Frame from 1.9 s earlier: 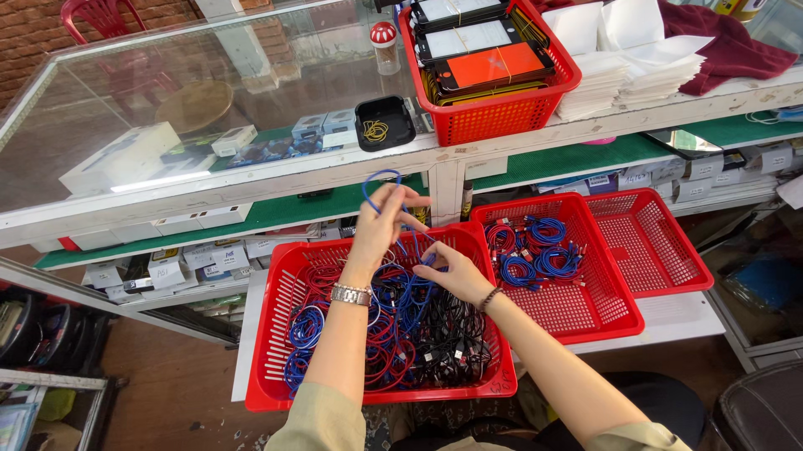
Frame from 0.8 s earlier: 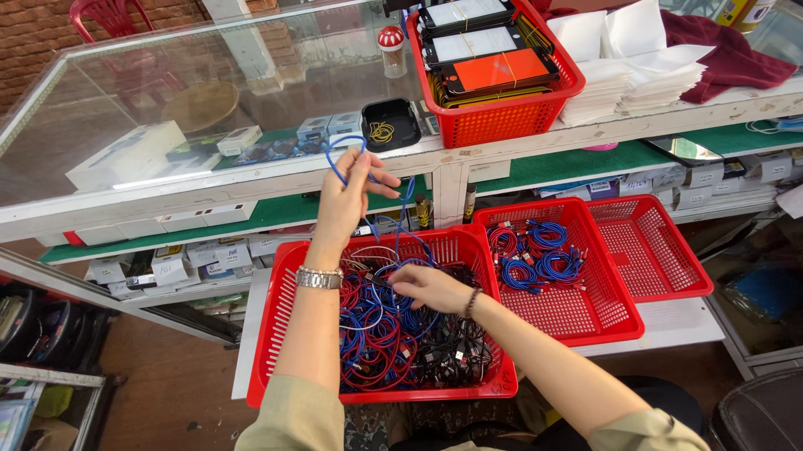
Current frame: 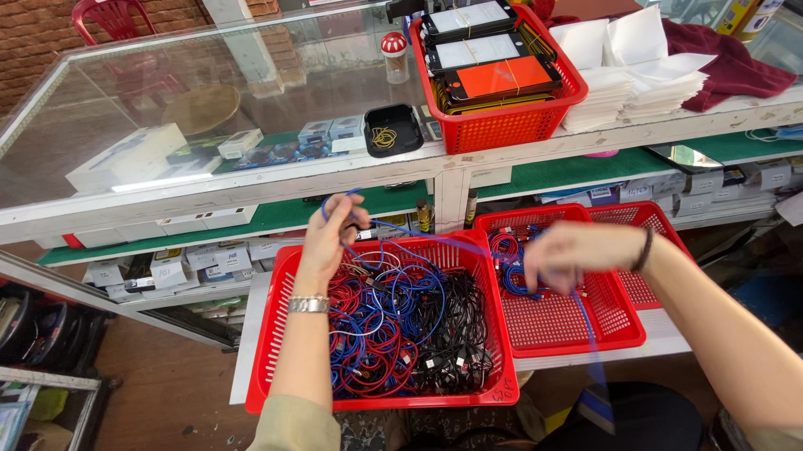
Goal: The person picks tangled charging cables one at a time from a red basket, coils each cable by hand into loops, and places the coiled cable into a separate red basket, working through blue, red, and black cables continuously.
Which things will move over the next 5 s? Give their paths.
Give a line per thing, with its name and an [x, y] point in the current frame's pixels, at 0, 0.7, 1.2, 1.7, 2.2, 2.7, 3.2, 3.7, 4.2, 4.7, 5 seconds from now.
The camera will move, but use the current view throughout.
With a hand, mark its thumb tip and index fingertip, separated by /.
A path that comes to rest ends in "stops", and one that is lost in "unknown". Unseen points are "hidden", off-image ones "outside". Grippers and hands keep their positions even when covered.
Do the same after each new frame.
blue charging cable: [458, 244] [474, 188] [512, 250] [466, 182] [433, 168] [436, 212] [465, 226] [440, 175] [472, 175] [459, 220] [445, 205]
left hand: [347, 197]/[361, 199] [365, 219]/[371, 227] [432, 204]/[435, 209] [431, 213]/[430, 227] [399, 191]/[421, 201] [414, 225]/[424, 243] [446, 214]/[435, 234] [455, 187]/[447, 199] [435, 152]/[450, 152] [470, 242]/[459, 237] [453, 226]/[439, 216]
right hand: [533, 263]/[539, 288] [559, 171]/[543, 184] [465, 215]/[476, 179] [480, 201]/[486, 163] [499, 166]/[490, 170] [461, 192]/[460, 194] [500, 229]/[492, 240] [519, 234]/[511, 249] [508, 272]/[499, 280] [572, 288]/[573, 291] [585, 327]/[583, 324]

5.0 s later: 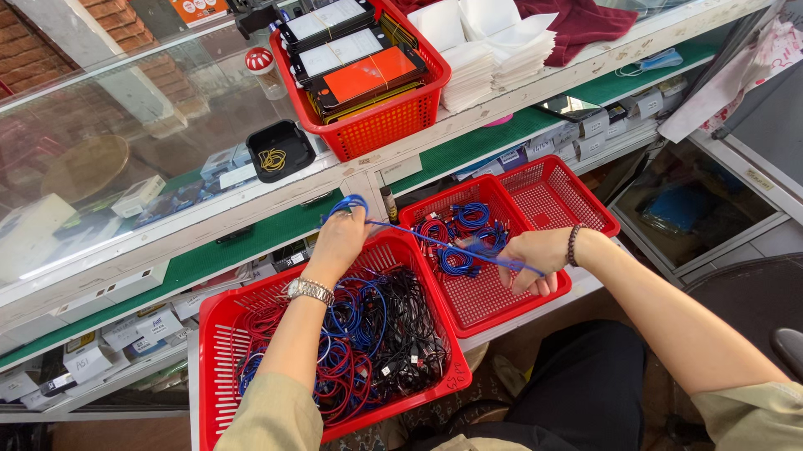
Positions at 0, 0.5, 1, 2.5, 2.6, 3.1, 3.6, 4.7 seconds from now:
blue charging cable: [355, 207] [359, 181] [418, 233] [477, 256] [480, 255] [482, 254] [478, 246] [478, 246]
left hand: [374, 223]/[359, 217] [337, 190]/[356, 193] [404, 215]/[407, 243] [485, 271]/[475, 255] [484, 273]/[477, 258] [485, 266]/[478, 259] [483, 214]/[480, 216] [389, 303]/[380, 281]
right hand: [514, 285]/[513, 282] [474, 266]/[474, 262] [495, 191]/[489, 192] [491, 257]/[485, 243] [493, 261]/[491, 244] [494, 264]/[491, 246] [504, 218]/[507, 214] [405, 247]/[404, 241]

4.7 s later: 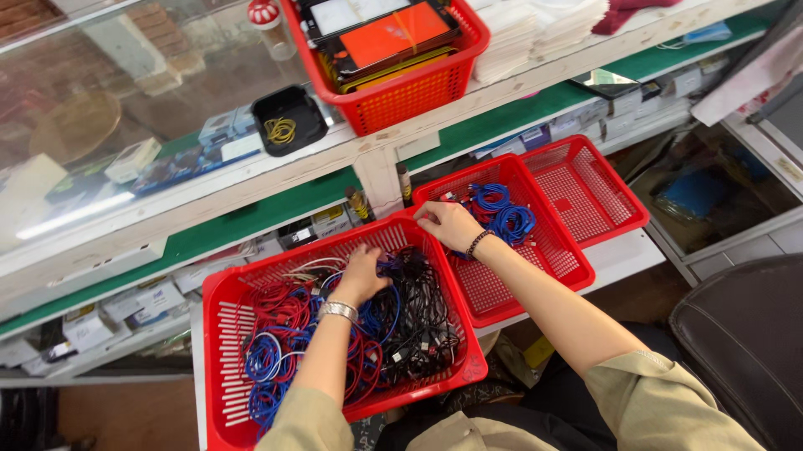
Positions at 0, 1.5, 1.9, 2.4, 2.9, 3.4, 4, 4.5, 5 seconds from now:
red charging cable: hidden [317, 265] [240, 279] [364, 224] [371, 230] [387, 191] [396, 201] [366, 198] [347, 219]
blue charging cable: hidden [335, 232] [374, 295] [372, 307] stops
left hand: [397, 280]/[388, 257] [311, 240]/[309, 215] [215, 251]/[225, 240] [235, 251]/[227, 234] [360, 211]/[357, 199] [267, 241]/[268, 248] [370, 213]/[377, 243] [362, 167]/[379, 165] [347, 152]/[359, 151]
right hand: [418, 224]/[416, 217] [343, 229]/[331, 225] [401, 295]/[383, 273] [405, 114]/[402, 133] [371, 186]/[378, 201] [511, 136]/[514, 149] [425, 173]/[421, 181] [388, 255]/[383, 264] [384, 293]/[379, 297]

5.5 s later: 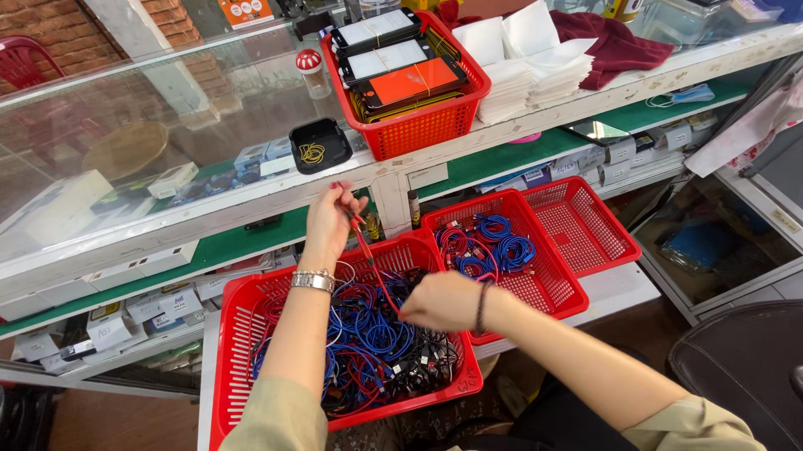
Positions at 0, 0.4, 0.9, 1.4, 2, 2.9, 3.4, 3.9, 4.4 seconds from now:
red charging cable: [361, 238] [383, 226] [351, 222] [346, 200] [352, 202] [397, 212] [382, 193] [374, 252] [339, 218]
left hand: [338, 183]/[349, 184] [379, 214]/[389, 220] [356, 200]/[367, 206] [322, 170]/[338, 172] [354, 209]/[340, 214] [323, 240]/[317, 250] [365, 228]/[358, 236] [351, 264]/[340, 286] [346, 211]/[352, 208]
right hand: [403, 323]/[403, 322] [424, 255]/[415, 264] [387, 287]/[377, 303] [410, 245]/[411, 257] [453, 202]/[436, 220] [536, 175]/[524, 197] [461, 205]/[436, 232] [415, 271]/[406, 246] [391, 298]/[379, 299]

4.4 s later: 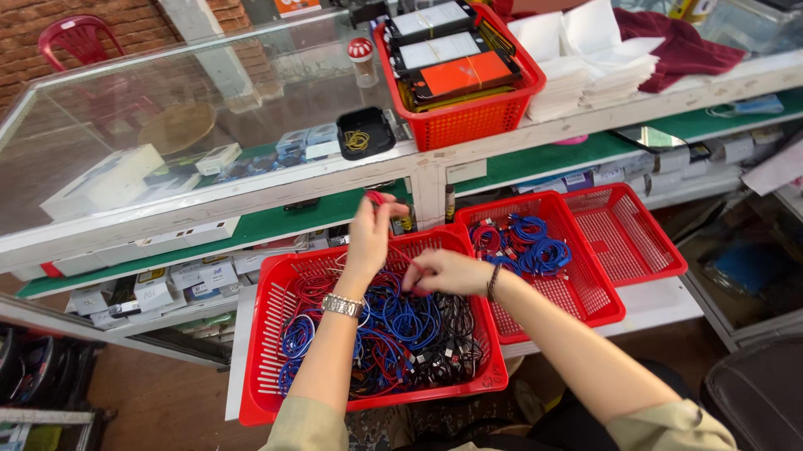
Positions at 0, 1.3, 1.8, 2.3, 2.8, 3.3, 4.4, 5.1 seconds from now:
red charging cable: [379, 207] [441, 208] [500, 247] [528, 241] [524, 237] [530, 232] stops
blue charging cable: [409, 318] [409, 318] [409, 318] [409, 318] [409, 318] [409, 318] [422, 240] [423, 255]
left hand: [385, 201]/[391, 198] [454, 209]/[447, 227] [497, 228]/[492, 245] [529, 288]/[525, 259] [531, 287]/[530, 262] [399, 242]/[401, 246] [403, 243]/[417, 230] [406, 244]/[419, 242]
right hand: [421, 291]/[409, 290] [444, 284]/[434, 285] [504, 250]/[502, 231] [524, 228]/[512, 218] [532, 233]/[527, 224] [461, 226]/[456, 224] [453, 208]/[440, 209] [445, 252]/[440, 269]

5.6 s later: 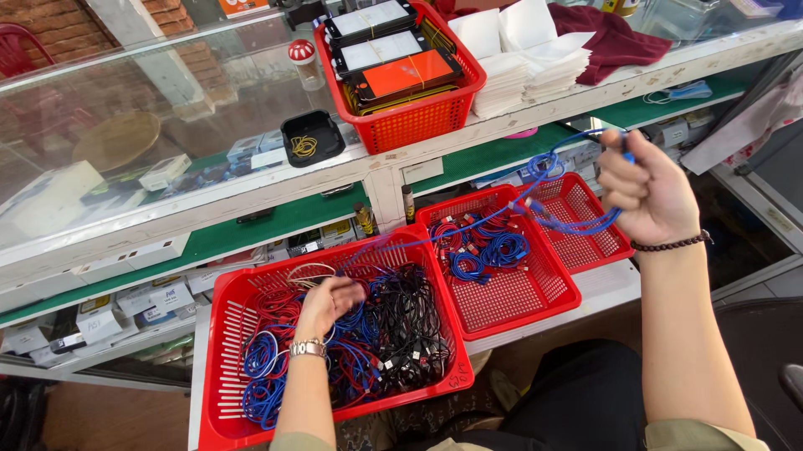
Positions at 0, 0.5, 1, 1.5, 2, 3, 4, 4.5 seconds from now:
blue charging cable: [540, 194] [432, 249] [437, 252] [434, 203] [469, 166] [445, 228] [432, 171] [454, 164]
left hand: [337, 277]/[350, 280] [427, 220]/[440, 225] [434, 258]/[443, 269] [334, 224]/[343, 215] [350, 198]/[344, 192] [268, 217]/[262, 221] [398, 197]/[402, 208] [423, 189]/[440, 206]
right hand: [630, 134]/[605, 143] [425, 282]/[416, 275] [450, 226]/[442, 236] [501, 186]/[493, 203] [585, 148]/[581, 169] [626, 245]/[631, 249] [457, 169]/[453, 168] [508, 138]/[501, 144]

